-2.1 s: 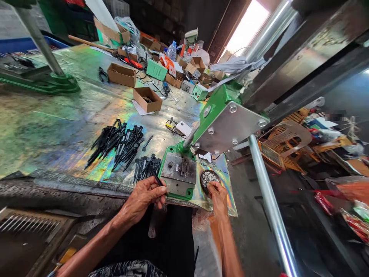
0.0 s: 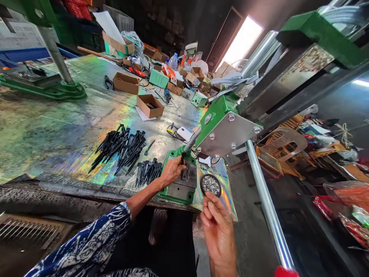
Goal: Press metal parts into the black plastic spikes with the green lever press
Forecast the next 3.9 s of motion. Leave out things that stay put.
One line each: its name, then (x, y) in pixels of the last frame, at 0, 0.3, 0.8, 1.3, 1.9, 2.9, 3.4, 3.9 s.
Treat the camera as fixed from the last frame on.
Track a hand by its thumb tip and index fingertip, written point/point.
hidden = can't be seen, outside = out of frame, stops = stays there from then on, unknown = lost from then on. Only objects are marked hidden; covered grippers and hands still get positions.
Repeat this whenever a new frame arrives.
black plastic spike: (182, 160) (183, 160) (187, 163) (192, 162) stops
steel press lever with red knob: (268, 204) (268, 204) (268, 205) (248, 192) (231, 181) hidden hidden (237, 189)
left hand: (184, 167)/(184, 167) (184, 167)/(185, 166) (185, 169)/(187, 166) (186, 170)/(189, 166) (185, 171)/(189, 168) (185, 171)/(188, 169) (183, 174)/(188, 169) (183, 174)/(188, 168)
right hand: (210, 204)/(209, 195) (246, 229)/(240, 214) (271, 232)/(253, 221) unknown

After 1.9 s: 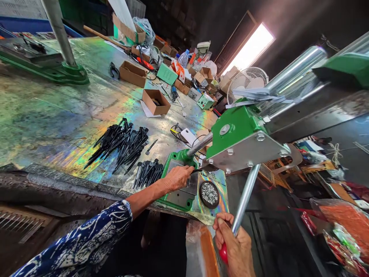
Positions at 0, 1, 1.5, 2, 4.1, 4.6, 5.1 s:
black plastic spike: (152, 147) (152, 147) (152, 147) (152, 147) (152, 147) (155, 145) (142, 162)
steel press lever with red knob: (243, 202) hidden hidden (249, 210) hidden (261, 201) (261, 201)
left hand: (187, 177)/(191, 174) (187, 177)/(190, 174) (185, 180)/(190, 175) (185, 180)/(190, 174) (141, 173)/(141, 167) (151, 150)/(155, 146) (135, 152)/(135, 154)

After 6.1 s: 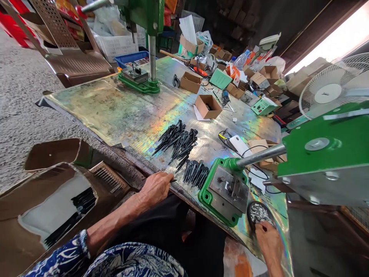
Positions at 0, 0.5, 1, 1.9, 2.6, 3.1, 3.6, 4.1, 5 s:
black plastic spike: (172, 181) (173, 182) (176, 181) (177, 175) (186, 179) (204, 192) (207, 195) (206, 195) (212, 201)
left hand: (168, 184)/(172, 183) (170, 183)/(173, 182) (174, 181)/(174, 181) (179, 179)/(180, 179) (195, 182)/(190, 184) (212, 192)/(208, 194) (213, 195)/(210, 197) (210, 193)/(207, 195) (218, 199)/(212, 199)
right hand: (259, 223)/(256, 225) (258, 221)/(256, 223) (259, 223)/(256, 223) (260, 224)/(261, 225) (238, 215)/(236, 216) (220, 209)/(216, 213) (217, 211)/(214, 215) (218, 208)/(216, 213) (219, 214)/(221, 213)

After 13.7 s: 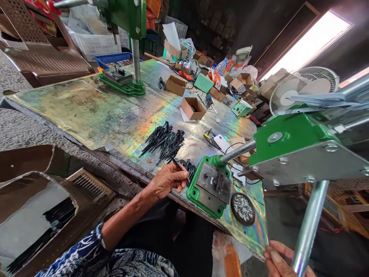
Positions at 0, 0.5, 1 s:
black plastic spike: (180, 168) (195, 165) (197, 165)
left hand: (192, 173)/(185, 174) (212, 177)/(203, 177) (213, 175)/(205, 176)

